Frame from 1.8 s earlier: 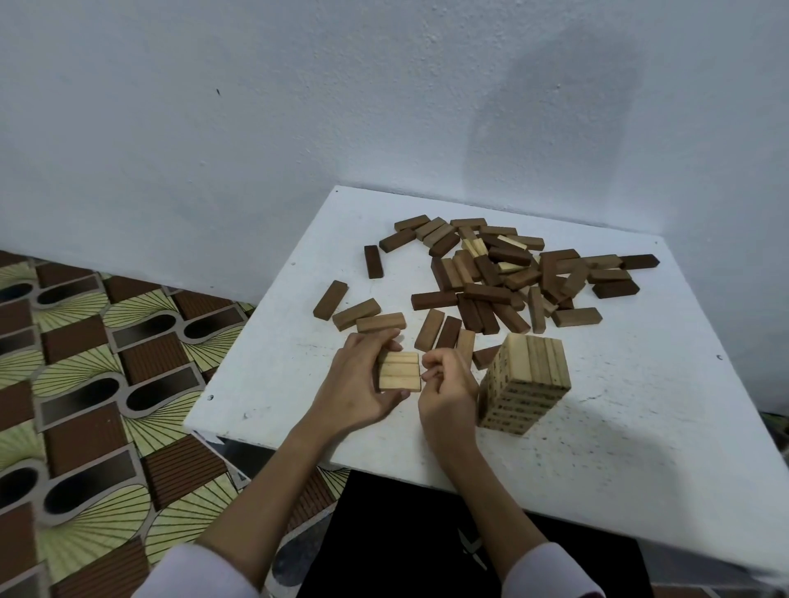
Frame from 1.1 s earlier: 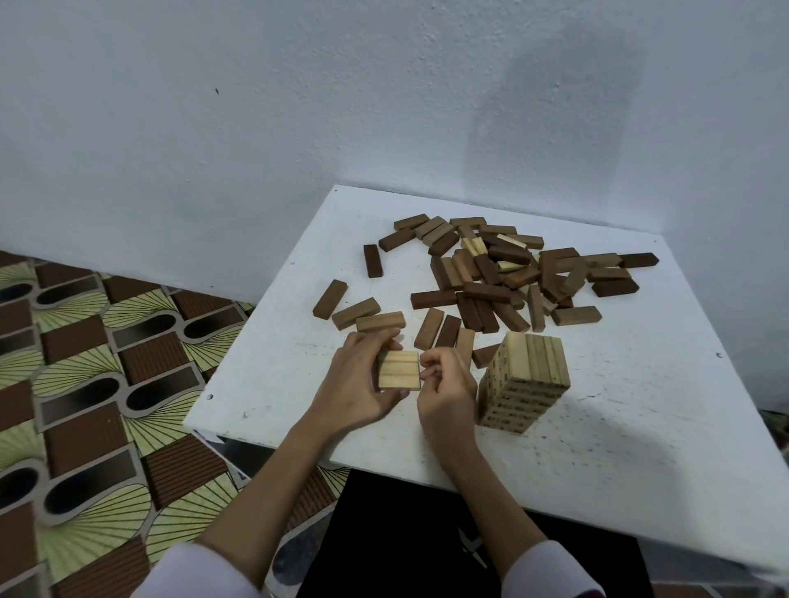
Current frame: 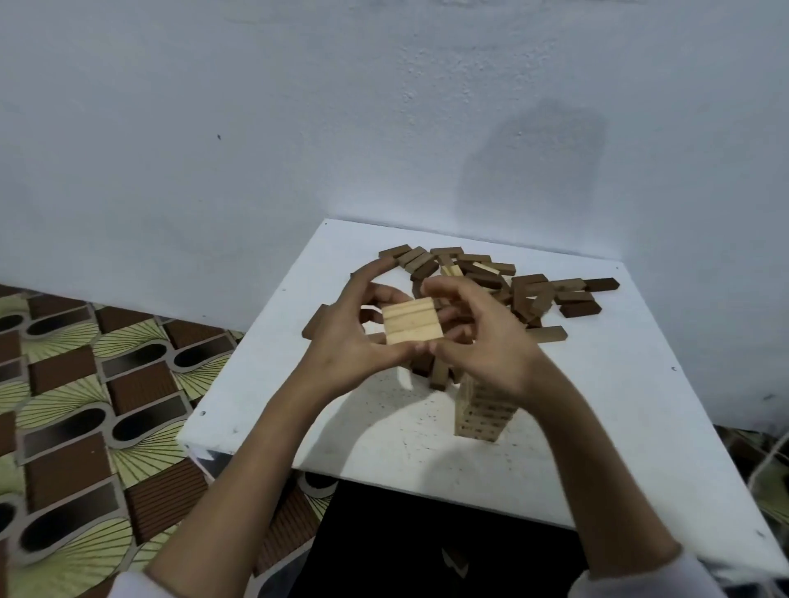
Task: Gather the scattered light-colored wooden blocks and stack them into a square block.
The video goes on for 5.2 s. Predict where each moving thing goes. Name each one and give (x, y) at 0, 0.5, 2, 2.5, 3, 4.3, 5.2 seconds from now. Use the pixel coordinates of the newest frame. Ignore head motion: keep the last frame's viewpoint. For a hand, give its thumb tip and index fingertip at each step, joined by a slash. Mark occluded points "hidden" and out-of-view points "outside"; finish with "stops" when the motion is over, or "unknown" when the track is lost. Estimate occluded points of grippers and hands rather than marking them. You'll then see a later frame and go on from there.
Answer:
row of three light wooden blocks: (412, 321) (501, 353) (494, 363) stops
left hand: (425, 350)/(401, 262) (522, 381)/(510, 280) (491, 318)/(484, 305) unknown
right hand: (427, 343)/(418, 282) (516, 382)/(515, 316) (553, 344)/(528, 316) unknown

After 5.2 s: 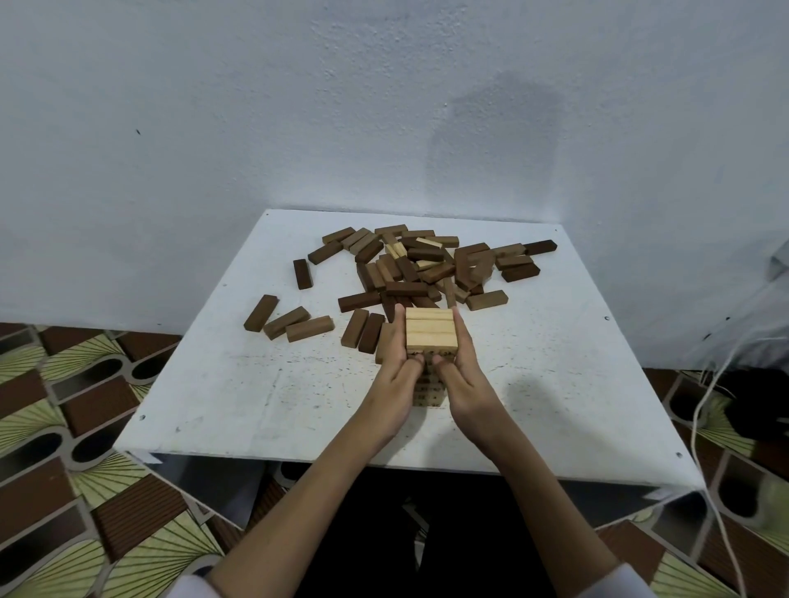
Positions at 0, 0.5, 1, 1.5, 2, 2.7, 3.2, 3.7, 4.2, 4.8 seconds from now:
row of three light wooden blocks: (396, 250) (396, 250) (396, 250) (396, 250) (396, 250) (405, 252) (406, 251) (415, 199) (358, 226) (324, 369)
left hand: (416, 353)/(405, 304) (414, 349)/(403, 298) (413, 346)/(402, 298) (367, 343)/(371, 286) (365, 275)/(387, 267) (392, 252)/(400, 241) (389, 256)/(398, 246) (406, 201)/(408, 202) (355, 214)/(355, 216) (326, 358)/(330, 350)
right hand: (433, 356)/(449, 307) (437, 349)/(451, 303) (437, 347)/(450, 303) (484, 319)/(483, 287) (442, 256)/(424, 258) (425, 246)/(424, 250) (411, 257)/(412, 249) (407, 206)/(420, 204) (364, 206)/(352, 198) (328, 369)/(329, 350)

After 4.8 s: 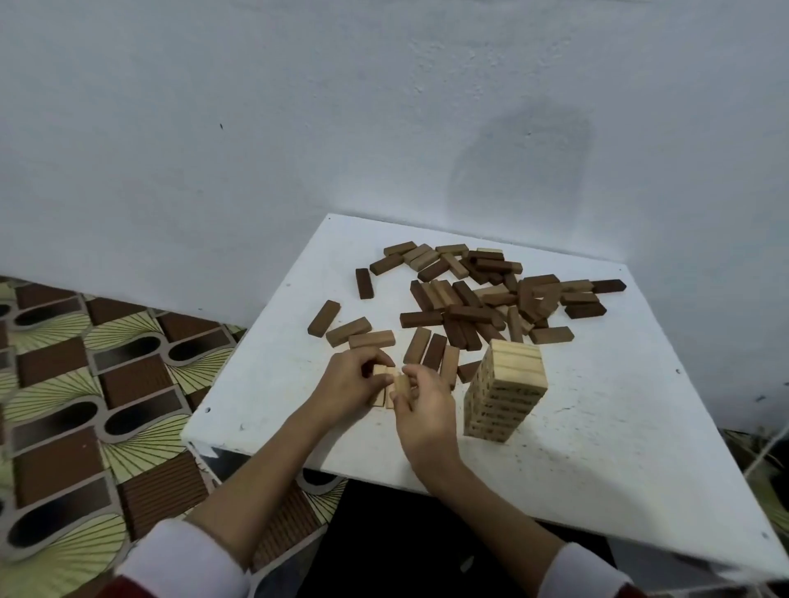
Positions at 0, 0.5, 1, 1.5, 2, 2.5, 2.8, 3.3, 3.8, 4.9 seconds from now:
row of three light wooden blocks: (392, 387) (391, 390) (392, 390) (392, 391) (392, 394) (392, 395) (392, 396) (391, 388) (431, 301) (532, 358)
left hand: (390, 375)/(394, 367) (386, 373)/(391, 359) (366, 394)/(387, 356) (390, 410)/(396, 352) (391, 415)/(399, 354) (391, 416)/(399, 352) (391, 417)/(397, 355) (391, 412)/(395, 343) (420, 334)/(424, 236) (527, 385)/(529, 297)
right hand: (396, 387)/(397, 368) (403, 372)/(410, 363) (420, 390)/(414, 366) (397, 408)/(406, 356) (398, 412)/(403, 363) (399, 411)/(402, 363) (396, 412)/(400, 363) (395, 410)/(393, 360) (431, 330)/(435, 247) (526, 383)/(540, 314)

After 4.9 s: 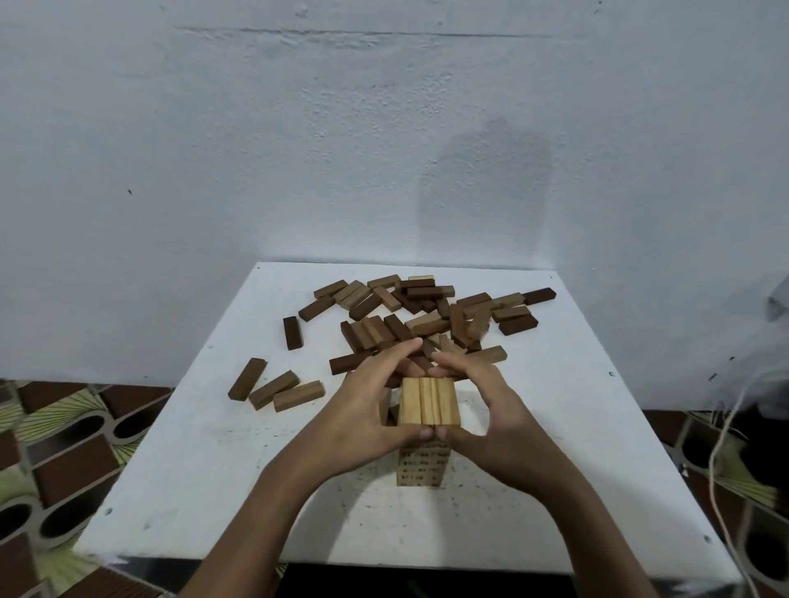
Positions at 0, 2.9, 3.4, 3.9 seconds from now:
left hand: (436, 428)/(426, 335) (430, 444)/(395, 347) (431, 433)/(401, 337) (428, 429)/(405, 339)
right hand: (436, 426)/(434, 354) (428, 439)/(444, 359) (431, 431)/(442, 356) (430, 430)/(438, 359)

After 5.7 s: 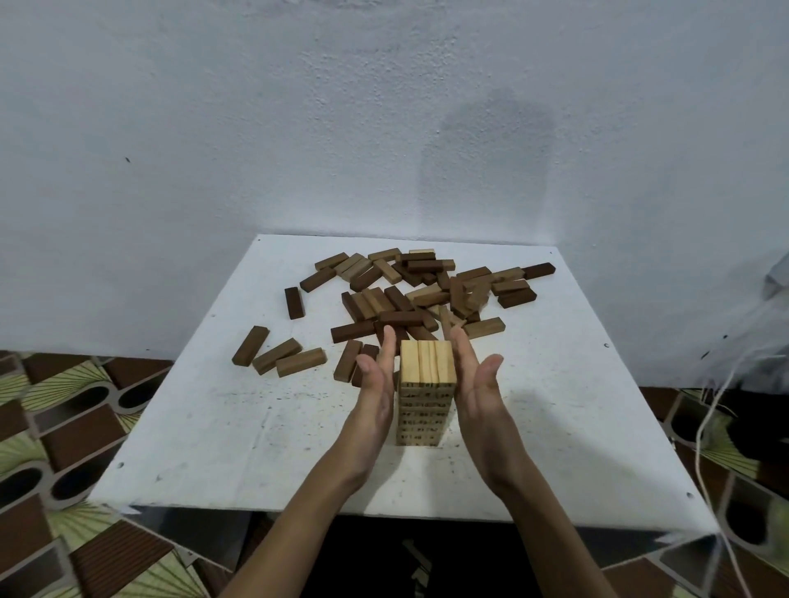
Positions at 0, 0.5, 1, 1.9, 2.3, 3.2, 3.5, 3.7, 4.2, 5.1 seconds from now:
light wooden block: (422, 252) (422, 252) (422, 252) (422, 252) (424, 252) (456, 273) (452, 271) (452, 273) (465, 244) (481, 284)

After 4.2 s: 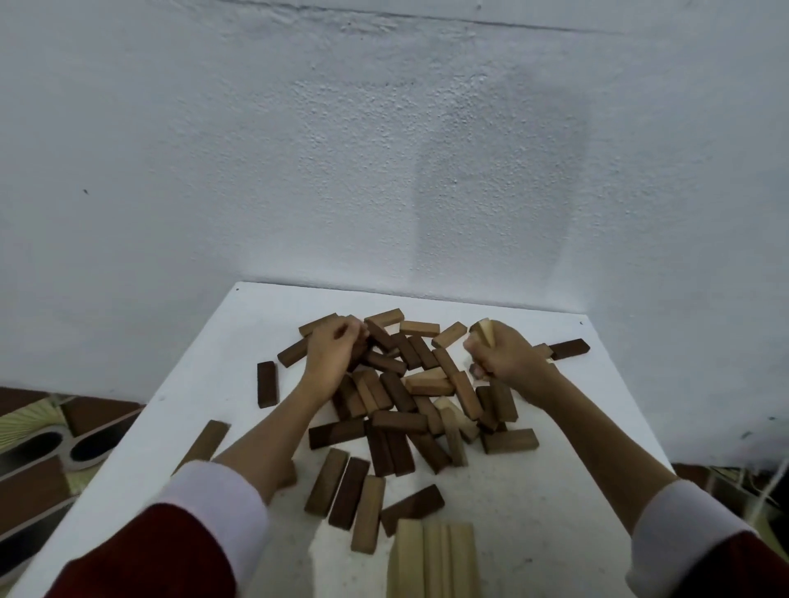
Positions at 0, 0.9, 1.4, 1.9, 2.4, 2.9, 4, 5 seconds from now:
light wooden block: (487, 333) (507, 387) (450, 403) (464, 381) (437, 396) (426, 356) (437, 374) (474, 325)
light wooden block: hidden hidden hidden hidden hidden hidden (406, 401) (409, 324)
dark brown wooden block: hidden (352, 441) (322, 435) (316, 436) (328, 439) stops
left hand: (354, 322)/(370, 331) (350, 418)/(353, 389) (289, 400)/(316, 380) (305, 402)/(323, 391) (336, 416)/(321, 365) (345, 363)/(348, 319) (392, 391)/(400, 385) (415, 323)/(411, 325)
right hand: (465, 337)/(470, 352) (479, 394)/(480, 408) (423, 409)/(416, 404) (451, 381)/(447, 388) (420, 396)/(409, 392) (416, 357)/(402, 356) (421, 373)/(415, 376) (442, 324)/(448, 332)

